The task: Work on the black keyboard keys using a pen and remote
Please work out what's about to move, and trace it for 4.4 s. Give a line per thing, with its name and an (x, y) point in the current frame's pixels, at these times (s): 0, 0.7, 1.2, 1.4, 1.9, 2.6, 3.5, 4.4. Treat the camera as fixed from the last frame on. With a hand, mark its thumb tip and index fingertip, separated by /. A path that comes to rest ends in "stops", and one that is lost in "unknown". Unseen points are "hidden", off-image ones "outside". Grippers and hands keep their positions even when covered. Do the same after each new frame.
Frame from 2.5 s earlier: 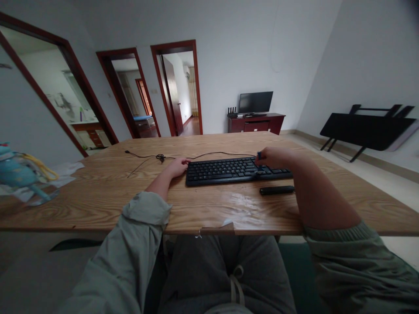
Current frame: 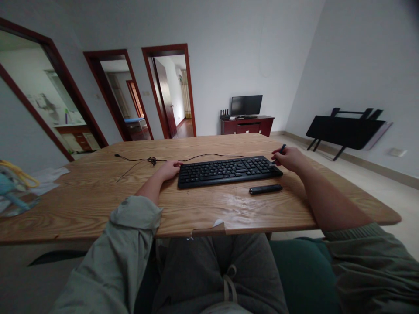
small blue pen-like brush: (280, 153) (276, 151) (275, 151) (281, 150) (284, 150) (269, 152) (274, 150) (268, 155)
right hand: (274, 155)/(272, 156) (270, 153)/(269, 153) (270, 153)/(268, 154) (275, 151)/(273, 151) (278, 149)/(275, 151) (265, 150)/(262, 154) (269, 150)/(266, 154) (263, 151)/(261, 157)

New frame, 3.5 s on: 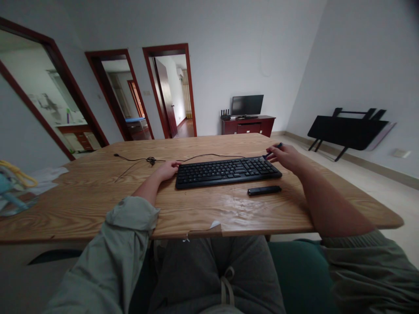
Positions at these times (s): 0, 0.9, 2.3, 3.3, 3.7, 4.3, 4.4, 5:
small blue pen-like brush: (273, 151) (267, 156) (267, 154) (283, 149) (267, 156) (282, 154) (282, 154) (277, 156)
right hand: (268, 151)/(266, 155) (262, 151)/(260, 157) (262, 153)/(260, 157) (276, 150)/(277, 155) (264, 157)/(265, 161) (273, 156)/(276, 160) (275, 154)/(276, 158) (273, 155)/(274, 161)

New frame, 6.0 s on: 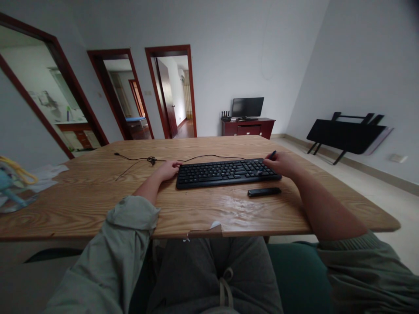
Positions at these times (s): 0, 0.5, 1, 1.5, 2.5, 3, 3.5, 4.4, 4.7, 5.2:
small blue pen-like brush: (268, 161) (263, 160) (260, 159) (260, 160) (250, 153) (251, 153) (269, 153) (189, 160) (187, 161) (196, 161)
right hand: (263, 162)/(265, 166) (257, 160)/(258, 166) (256, 158)/(254, 162) (256, 159)/(256, 164) (247, 153)/(249, 159) (250, 153)/(251, 158) (265, 155)/(267, 159) (187, 160)/(188, 167) (185, 161)/(186, 167) (194, 162)/(196, 167)

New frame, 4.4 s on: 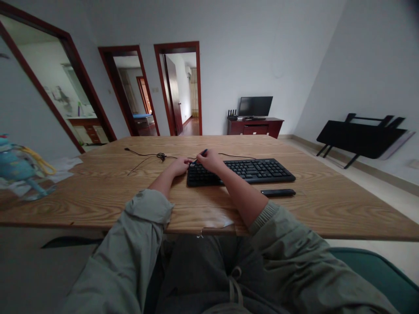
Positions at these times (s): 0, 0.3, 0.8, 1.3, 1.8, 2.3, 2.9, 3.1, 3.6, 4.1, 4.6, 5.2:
small blue pen-like brush: (200, 157) (198, 158) (207, 158) (234, 155) (267, 152) (237, 156) (199, 161) (199, 161) (253, 150) (262, 153) (232, 155) (229, 154)
left hand: (192, 168)/(197, 167) (190, 169)/(197, 167) (189, 167)/(196, 165) (191, 166)/(195, 164) (190, 167)/(195, 164) (190, 167)/(194, 164) (189, 167)/(196, 165) (190, 167)/(195, 165) (191, 167)/(195, 164) (190, 167)/(196, 164) (192, 163)/(194, 158) (227, 166)/(229, 165)
right hand: (198, 157)/(199, 163) (196, 158)/(197, 164) (205, 159)/(207, 165) (231, 158)/(232, 163) (262, 157)/(263, 160) unknown

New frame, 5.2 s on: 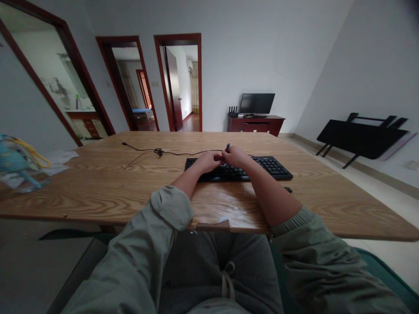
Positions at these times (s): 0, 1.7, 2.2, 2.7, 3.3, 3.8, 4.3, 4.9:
small blue pen-like brush: (227, 151) (252, 157) (227, 157) (170, 159) (251, 161) (211, 160) (184, 148) (193, 154)
left hand: (224, 163)/(226, 162) (253, 164)/(251, 163) (224, 166)/(224, 166) (171, 167)/(170, 168) (252, 169)/(250, 168) (211, 171)/(210, 171) (187, 156)/(185, 157) (197, 162)/(196, 164)
right hand: (223, 153)/(224, 158) (269, 153)/(272, 159) stops

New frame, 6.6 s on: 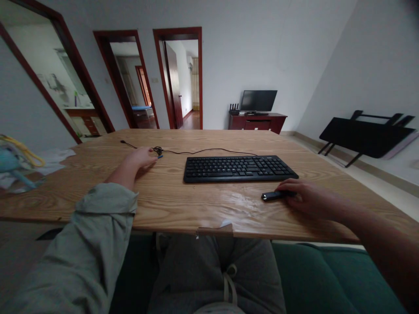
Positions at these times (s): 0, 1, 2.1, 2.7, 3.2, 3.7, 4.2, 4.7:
slim black remote: (278, 194) (256, 154) (249, 155) (254, 158) (254, 166) (259, 168) (255, 171) (261, 165)
left hand: (159, 158)/(153, 155) (195, 157)/(195, 159) stops
right hand: (288, 200)/(275, 193) (242, 154)/(249, 165) (236, 155)/(241, 165) (239, 160)/(243, 165) (240, 164)/(243, 168) (241, 167)/(246, 170) (237, 171)/(241, 174) (243, 169)/(244, 171)

